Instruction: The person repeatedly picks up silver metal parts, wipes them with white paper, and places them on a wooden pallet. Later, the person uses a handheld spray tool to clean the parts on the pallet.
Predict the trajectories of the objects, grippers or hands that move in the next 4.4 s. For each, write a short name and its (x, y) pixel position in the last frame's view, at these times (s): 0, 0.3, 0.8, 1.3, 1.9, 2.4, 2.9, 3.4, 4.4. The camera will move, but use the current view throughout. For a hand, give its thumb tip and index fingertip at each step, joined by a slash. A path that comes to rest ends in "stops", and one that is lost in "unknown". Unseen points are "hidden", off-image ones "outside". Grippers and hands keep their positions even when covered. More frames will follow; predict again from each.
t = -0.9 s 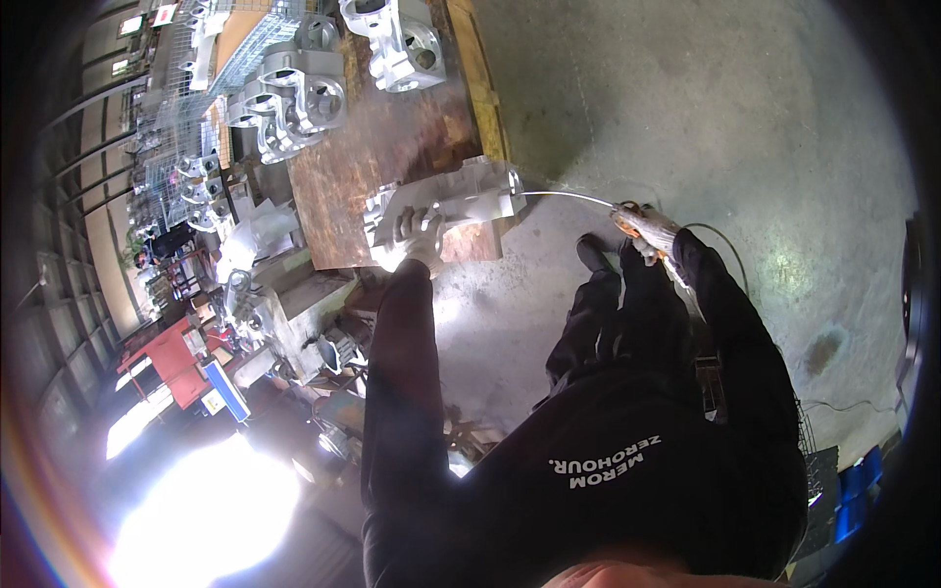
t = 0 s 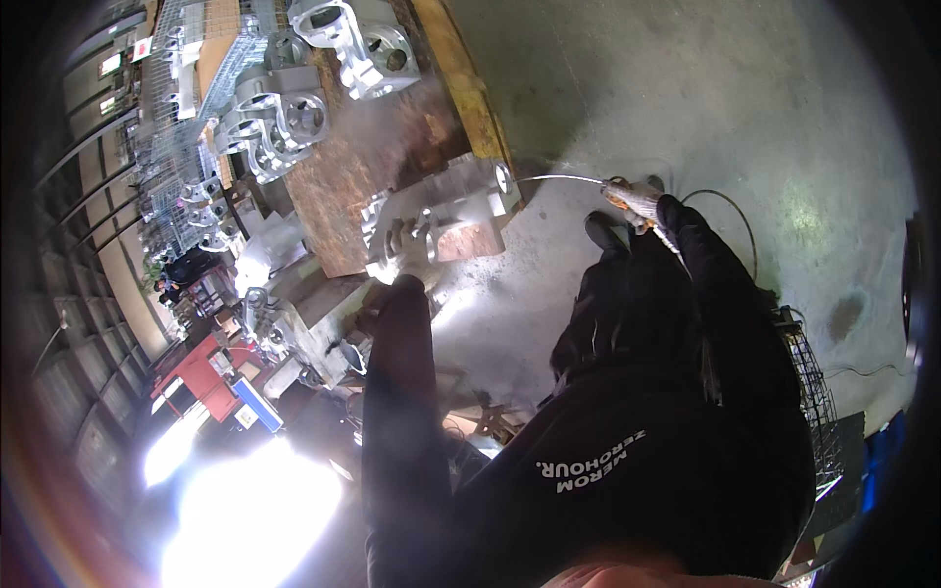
silver cast metal part: (441, 210) (438, 210) (440, 208) (440, 207) (431, 212) (436, 206) (415, 226) stops
orange air blow gun with long nozzle: (622, 193) (623, 182) (606, 198) (612, 181) (641, 208) (635, 209) (618, 237) (568, 222) (549, 269)
left hand: (441, 263)/(425, 224) (439, 260)/(427, 224) (439, 261)/(427, 226) (444, 261)/(430, 224) (443, 240)/(421, 210) (407, 218)/(398, 211) (396, 221)/(394, 228) (388, 223)/(367, 211) (389, 226)/(345, 215)
right hand: (605, 183)/(624, 205) (604, 181)/(612, 190) (596, 203)/(605, 195) (599, 189)/(601, 184) (631, 211)/(629, 218) (619, 210)/(620, 207) (600, 239)/(600, 239) (560, 232)/(564, 241) (535, 259)/(552, 278)

